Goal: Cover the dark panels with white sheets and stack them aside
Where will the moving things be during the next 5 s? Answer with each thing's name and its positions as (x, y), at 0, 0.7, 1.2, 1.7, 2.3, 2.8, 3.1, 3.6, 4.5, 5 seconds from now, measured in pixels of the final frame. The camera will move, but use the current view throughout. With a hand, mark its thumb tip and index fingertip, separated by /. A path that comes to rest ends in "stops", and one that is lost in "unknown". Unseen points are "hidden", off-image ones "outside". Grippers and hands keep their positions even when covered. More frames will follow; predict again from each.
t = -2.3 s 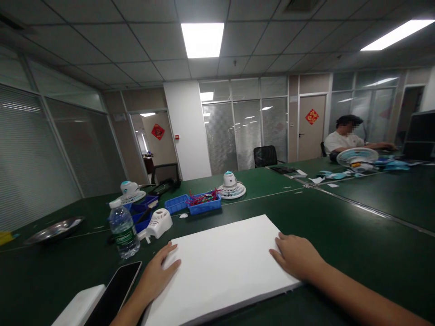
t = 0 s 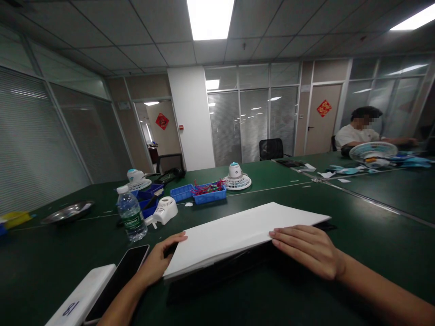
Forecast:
dark flat display panel: (235, 267) (241, 255) (358, 234) (361, 212) (345, 225) (247, 271) (226, 253) (271, 284) stops
opaque white sheet: (238, 234) (246, 230) hidden hidden (379, 202) (379, 202) (379, 202) (355, 203) (229, 247) (229, 252)
translucent film sheet: hidden hidden hidden hidden hidden (427, 230) (427, 230) (427, 230) (427, 230) (365, 205)
left hand: (185, 255)/(188, 239) (187, 248)/(188, 231) (184, 245)/(179, 227) (182, 245)/(178, 228) (182, 245)/(179, 229) (177, 239)/(182, 234) (187, 251)/(188, 241) (188, 249)/(184, 236) (182, 257)/(184, 237) (177, 260)/(188, 240)
right hand: (295, 257)/(274, 245) (296, 238)/(285, 232) (418, 234)/(384, 211) (390, 203)/(371, 200) (386, 209)/(368, 204) outside/(275, 311) (306, 212)/(303, 201) (325, 207)/(328, 208) (233, 298)/(231, 283) (326, 208)/(334, 202)

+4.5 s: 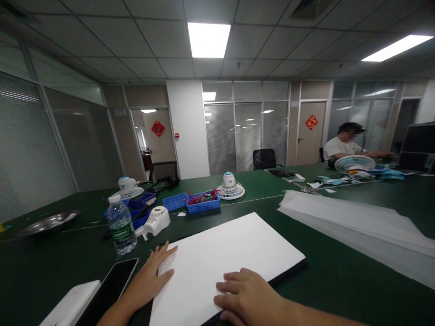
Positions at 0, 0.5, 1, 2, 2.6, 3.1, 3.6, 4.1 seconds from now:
translucent film sheet: (350, 223) (343, 214) (352, 223) (219, 261) (224, 262) (224, 262) (224, 262) hidden
translucent film sheet: hidden hidden hidden (349, 219) (349, 219) (358, 224) (356, 229) (255, 245)
left hand: (173, 269)/(176, 248) (168, 272)/(180, 251) (171, 267)/(177, 251) (168, 265)/(168, 247) (179, 262)/(180, 247) (177, 259)/(176, 248) (173, 258)/(173, 250) (169, 257)/(172, 250)
right hand: (223, 309)/(222, 294) (311, 217)/(319, 211) (313, 215)/(311, 215) (274, 238)/(272, 229) (303, 225)/(303, 216) (320, 224)/(328, 220) (318, 222)/(318, 225) (264, 268)/(258, 267)

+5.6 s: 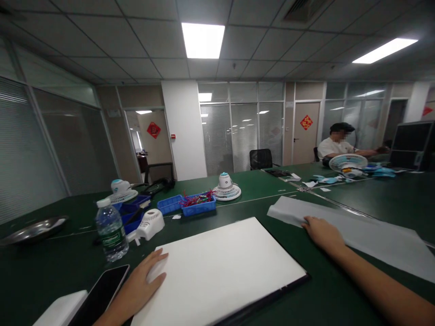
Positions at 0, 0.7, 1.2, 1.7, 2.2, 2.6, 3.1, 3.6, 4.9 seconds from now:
dark flat display panel: (265, 299) (265, 299) (265, 299) hidden hidden hidden hidden hidden (236, 289)
opaque white sheet: (219, 267) (219, 267) (219, 267) (219, 267) (219, 267) (219, 267) (220, 266) (217, 266) (227, 257)
translucent film sheet: (347, 229) (253, 258) (252, 257) (209, 276) (208, 279) (208, 279) (212, 268) (208, 269) (213, 263)
left hand: (162, 272)/(166, 254) (160, 273)/(165, 256) (160, 270)/(163, 257) (158, 274)/(163, 256) (157, 273)/(160, 255) (157, 267)/(158, 255) (159, 267)/(159, 252) (149, 263)/(157, 250) (165, 280)/(176, 261)
right hand: (304, 223)/(304, 220) (252, 284)/(243, 268) (284, 232)/(287, 230) (269, 258)/(261, 241) (269, 258)/(261, 237) (269, 254)/(264, 233) (277, 230)/(272, 217) (276, 243)/(268, 221) (267, 275)/(252, 267)

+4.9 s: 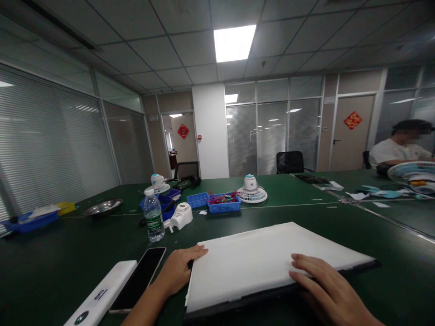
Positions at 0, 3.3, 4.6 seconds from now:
dark flat display panel: (268, 292) (246, 268) (246, 268)
opaque white sheet: (258, 258) (336, 217) (336, 217)
translucent film sheet: (258, 258) (337, 222) (297, 250)
left hand: (201, 266)/(210, 251) (204, 260)/(199, 244) (197, 278)/(190, 244)
right hand: (306, 286)/(289, 274) (331, 232)/(334, 230) (292, 242)/(295, 240)

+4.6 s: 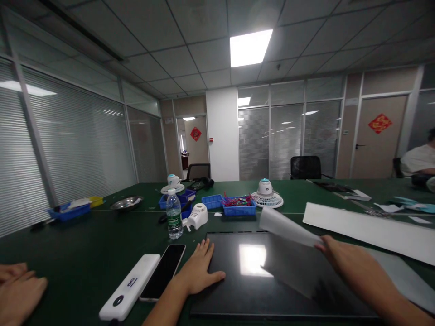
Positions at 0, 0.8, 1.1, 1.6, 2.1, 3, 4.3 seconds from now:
translucent film sheet: hidden hidden (385, 232) (381, 238) (366, 245) (313, 266) (287, 266)
translucent film sheet: (326, 261) (275, 273) (276, 273) (276, 273) (276, 273) (276, 273) hidden
left hand: (225, 277)/(214, 244) (219, 273)/(220, 246) (224, 260)/(222, 250) (224, 253)/(217, 244) (227, 261)/(217, 243) (225, 254)/(216, 245) (217, 248)/(216, 244)
right hand: (321, 252)/(323, 250) (332, 254)/(327, 242) (361, 247)/(367, 239) (358, 244)/(364, 243) unknown

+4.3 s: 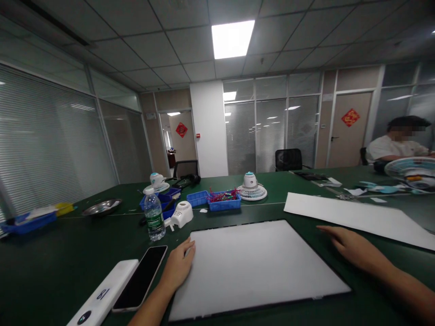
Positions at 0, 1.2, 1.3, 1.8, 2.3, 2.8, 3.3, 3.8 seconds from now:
opaque white sheet: (353, 214) (353, 214) (353, 214) (353, 214) (353, 214) (355, 227) (375, 239) hidden
translucent film sheet: (353, 214) (351, 237) (332, 246) (255, 270) (252, 265) stops
left hand: (195, 247)/(196, 242) (201, 254)/(200, 242) (200, 253)/(199, 241) (202, 256)/(195, 240) (199, 255)/(198, 245) (203, 258)/(200, 247) (204, 257)/(202, 246) (201, 255)/(200, 246)
right hand: (331, 238)/(322, 228) (323, 238)/(315, 233) (309, 254)/(297, 250) (289, 287)/(271, 263) (339, 235)/(341, 225) (335, 235)/(335, 225) (334, 232)/(327, 223) unknown

